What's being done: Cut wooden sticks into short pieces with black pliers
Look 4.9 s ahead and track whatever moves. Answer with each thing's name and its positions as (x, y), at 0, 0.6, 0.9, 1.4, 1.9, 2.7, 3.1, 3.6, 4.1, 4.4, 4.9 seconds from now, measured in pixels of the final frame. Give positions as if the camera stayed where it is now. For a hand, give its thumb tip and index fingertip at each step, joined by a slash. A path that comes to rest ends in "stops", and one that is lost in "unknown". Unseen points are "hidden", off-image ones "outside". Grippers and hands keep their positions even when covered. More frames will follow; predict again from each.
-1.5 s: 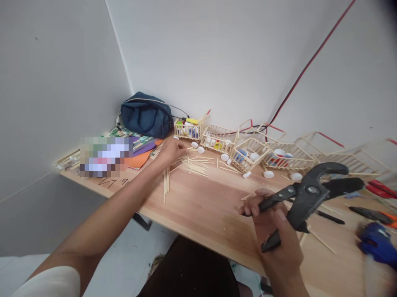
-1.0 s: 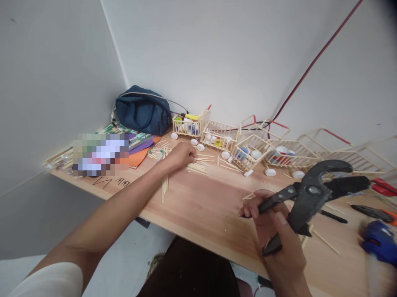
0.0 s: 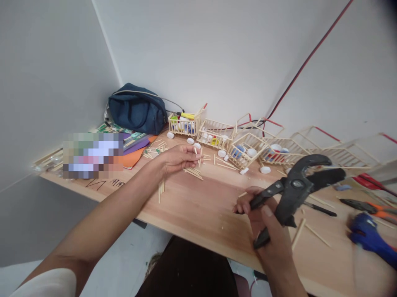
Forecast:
black pliers: (293, 194) (252, 176) (255, 178) (252, 176) (250, 177) (247, 181) (245, 178) (246, 176) (246, 176) (243, 178) (241, 178)
short wooden stick: (243, 195) (226, 173) (227, 173) (227, 175) (224, 172) (222, 190) (221, 187) (221, 177) (223, 181) (222, 186) (221, 185)
short wooden stick: (197, 154) (220, 168) (220, 168) (222, 172) (220, 173) (220, 178) (218, 175) (219, 173) (222, 177) (220, 184) (219, 183)
left hand: (204, 158)/(200, 156) (232, 178)/(227, 175) (234, 178)/(230, 177) (234, 180)/(232, 182) (234, 182)/(228, 184) (233, 185)/(224, 190) (231, 183)/(215, 187) (231, 183)/(221, 187) (230, 178)/(225, 183) (229, 179)/(221, 185) (227, 182)/(224, 185)
right hand: (262, 203)/(250, 192) (228, 187)/(224, 193) (231, 185)/(228, 194) (229, 186)/(225, 196) (224, 188)/(223, 200) (222, 191)/(223, 196) (223, 188)/(221, 194) (224, 186)/(223, 195) (225, 187)/(223, 196) (222, 193)/(221, 196) (220, 193)/(221, 197)

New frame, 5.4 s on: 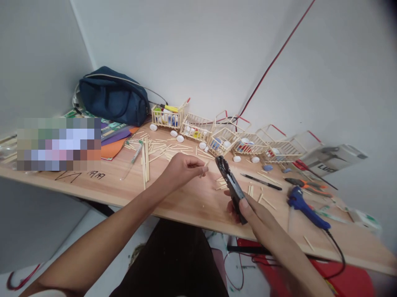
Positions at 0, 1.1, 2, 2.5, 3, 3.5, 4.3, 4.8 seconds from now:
black pliers: (231, 186) (240, 200) (261, 257) (213, 164) (221, 153) (274, 156) (242, 155) (254, 156)
short wooden stick: (205, 166) hidden hidden hidden (197, 153) (207, 158) (223, 168) (231, 169)
short wooden stick: (207, 164) (226, 185) (212, 165) (206, 155) (199, 150) hidden hidden hidden
left hand: (209, 170)/(206, 177) (225, 187)/(220, 194) (247, 243)/(247, 244) (205, 157)/(204, 160) (198, 157)/(198, 159) (217, 171)/(214, 174) (235, 166)/(227, 171) (196, 160)/(199, 161)
right hand: (238, 200)/(225, 194) (243, 218)/(239, 219) (265, 279)/(260, 283) (213, 176)/(220, 191) (221, 164)/(217, 178) (282, 160)/(251, 164) (232, 161)/(228, 166) (233, 163)/(233, 164)

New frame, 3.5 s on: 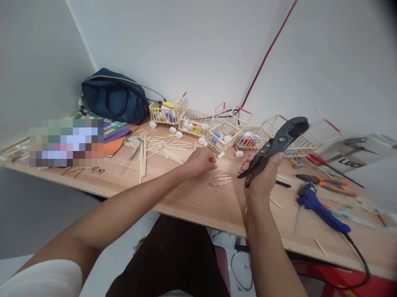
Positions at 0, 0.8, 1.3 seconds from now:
black pliers: (273, 148) (239, 149) (251, 149)
short wooden stick: (201, 153) (218, 163) (226, 164)
left hand: (214, 167)/(211, 170) (228, 161)/(223, 167) (190, 155)/(194, 156)
right hand: (282, 153)/(249, 159) (227, 156)/(225, 161) (227, 157)/(229, 159)

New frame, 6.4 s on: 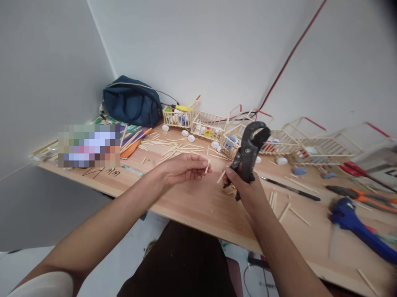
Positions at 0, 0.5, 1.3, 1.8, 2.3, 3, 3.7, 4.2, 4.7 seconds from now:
black pliers: (246, 157) (243, 156) (257, 157) (255, 158) (251, 159) (247, 158) (245, 156) stops
short wooden stick: (221, 177) (222, 176) (230, 176) (229, 177) (227, 177) (224, 177) (226, 174) (226, 174) (226, 178)
short wooden stick: (208, 167) (220, 176) hidden hidden hidden hidden hidden hidden hidden
short wooden stick: hidden hidden hidden hidden hidden (185, 159) (225, 174) (224, 176) (225, 180)
left hand: (212, 165)/(209, 167) (228, 173)/(221, 175) (146, 153)/(146, 154) (135, 151)/(141, 151) (142, 151)/(144, 152) (187, 162)/(184, 163) (230, 180)/(224, 182) (229, 182)/(225, 182) (232, 183)/(227, 183)
right hand: (225, 168)/(225, 174) (226, 168)/(227, 173) (232, 167)/(233, 169) (231, 168)/(233, 170) (229, 169)/(231, 174) (227, 169)/(227, 177) (228, 169)/(227, 173) (229, 170)/(225, 170) (228, 170)/(227, 175)

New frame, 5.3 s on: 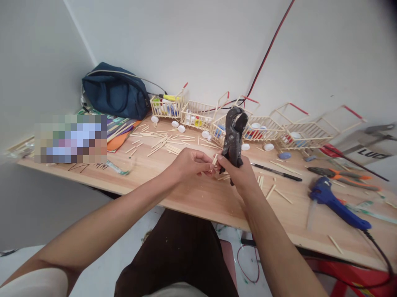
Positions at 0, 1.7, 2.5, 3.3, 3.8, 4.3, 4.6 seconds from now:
black pliers: (233, 141) (257, 141) (232, 143) (230, 142) (230, 142) (239, 141) (239, 141)
short wooden stick: (215, 160) (231, 157) (210, 165) (213, 165) (211, 160) (217, 161) (217, 160)
short wooden stick: hidden hidden (197, 153) (211, 166) (209, 162) (215, 162) (215, 162)
right hand: (218, 155)/(218, 158) (232, 148)/(238, 151) (214, 155)/(215, 160) (214, 155)/(216, 156) (215, 156)/(214, 155) (221, 152)/(220, 157) (222, 152)/(221, 157)

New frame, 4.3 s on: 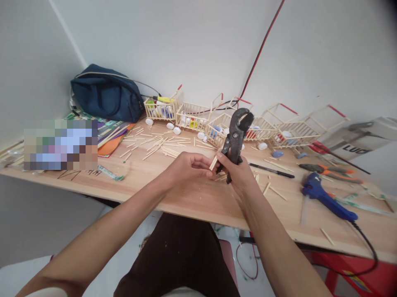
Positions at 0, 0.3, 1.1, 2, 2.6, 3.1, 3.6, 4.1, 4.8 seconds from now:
black pliers: (234, 142) (235, 142) (224, 144) (217, 188) (218, 194) (218, 196) (216, 195) stops
short wooden stick: (214, 163) (214, 162) (208, 163) (198, 180) (196, 186) (194, 187) (194, 188) (194, 190) (194, 191)
short wooden stick: (212, 163) (213, 164) (207, 165) (201, 181) (199, 186) (196, 188) (196, 189) stops
left hand: (216, 176)/(216, 170) (213, 172)/(214, 171) (217, 167)/(211, 171) (204, 189)/(200, 195) (203, 195)/(198, 199) (200, 197)/(197, 200) (198, 198)/(197, 203) (198, 200)/(199, 202) (198, 201)/(200, 201)
right hand: (217, 154)/(217, 158) (219, 154)/(218, 158) (210, 157)/(212, 161) (229, 204)/(220, 209) (228, 206)/(225, 218) (225, 206)/(227, 223) (225, 210)/(231, 225) (226, 210)/(229, 231) (217, 215)/(234, 226)

